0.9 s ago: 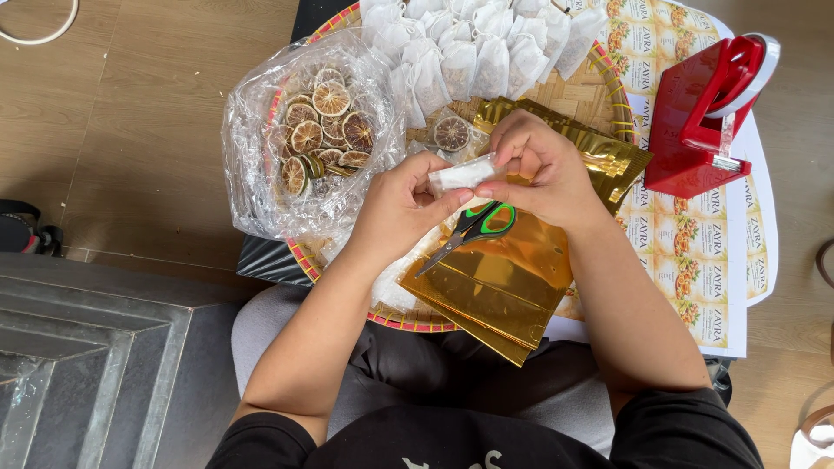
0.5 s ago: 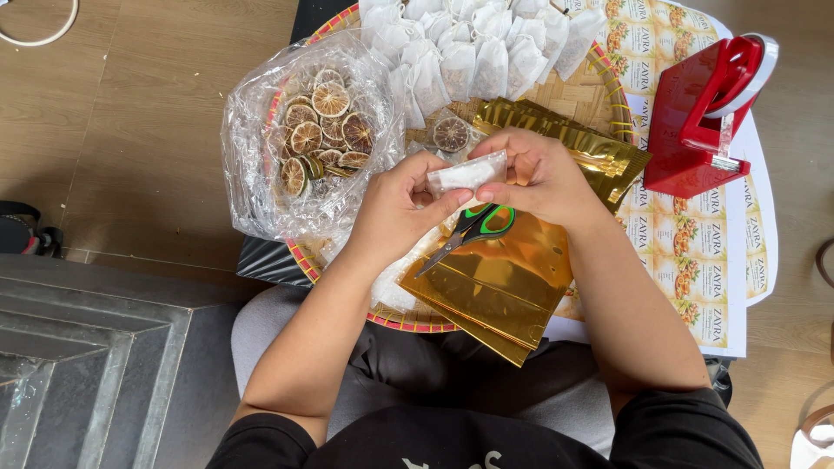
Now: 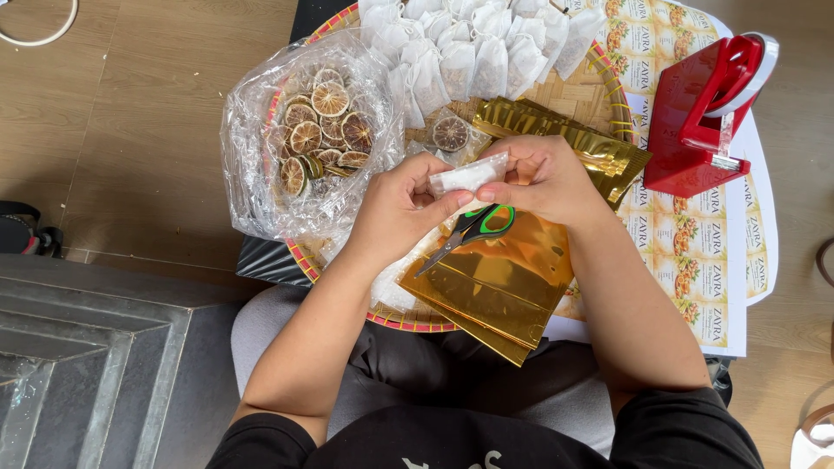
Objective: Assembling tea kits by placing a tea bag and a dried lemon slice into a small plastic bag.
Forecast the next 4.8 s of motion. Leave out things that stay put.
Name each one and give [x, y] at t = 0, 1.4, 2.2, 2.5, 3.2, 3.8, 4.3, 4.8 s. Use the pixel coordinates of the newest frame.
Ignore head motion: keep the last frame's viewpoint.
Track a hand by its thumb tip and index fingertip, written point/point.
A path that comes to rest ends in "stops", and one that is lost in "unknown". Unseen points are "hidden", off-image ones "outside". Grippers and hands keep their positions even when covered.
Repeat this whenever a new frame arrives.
small clear plastic packet with tea bag and lemon slice: [469, 176] [472, 183] [471, 159] [468, 163] [466, 168] [467, 171] [468, 164] [468, 157]
left hand: [464, 198]/[454, 181] [457, 190]/[458, 181] [447, 178]/[452, 155] [447, 175]/[437, 171] [445, 174]/[432, 174] [442, 173]/[436, 176] [444, 167]/[447, 172] [438, 169]/[438, 167]
right hand: [477, 196]/[477, 170] [484, 190]/[484, 177] [499, 170]/[491, 153] [488, 170]/[492, 151] [488, 176]/[490, 170] [492, 174]/[500, 172] [497, 168]/[501, 169] [503, 159]/[502, 152]

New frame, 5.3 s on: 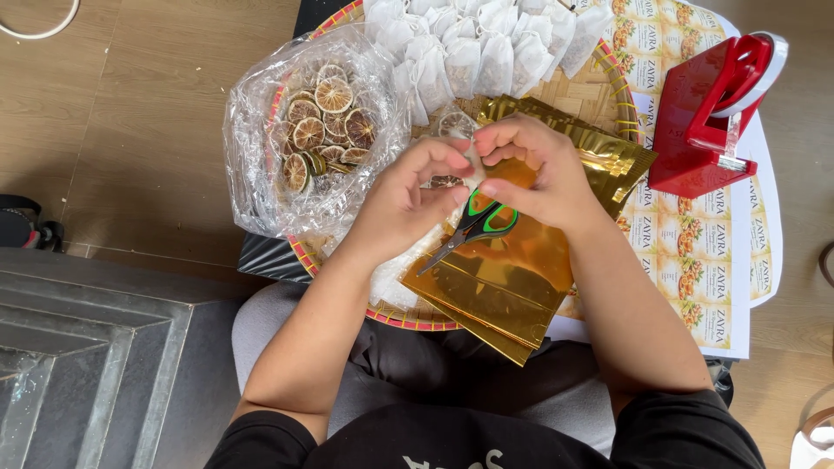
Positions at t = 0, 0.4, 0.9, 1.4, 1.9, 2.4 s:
small clear plastic packet with tea bag and lemon slice: [472, 164] [485, 145] [510, 122] [464, 146] [464, 149] [454, 151]
left hand: [465, 194]/[467, 166] [457, 179]/[460, 146] [429, 155]/[427, 128] [401, 155]/[412, 138] [405, 160]/[419, 147] [381, 249]/[378, 238]
right hand: [476, 190]/[479, 142] [502, 144]/[512, 108] [537, 107]/[562, 103] [497, 151]/[492, 129] [493, 154]/[484, 134] [480, 157]/[467, 152]

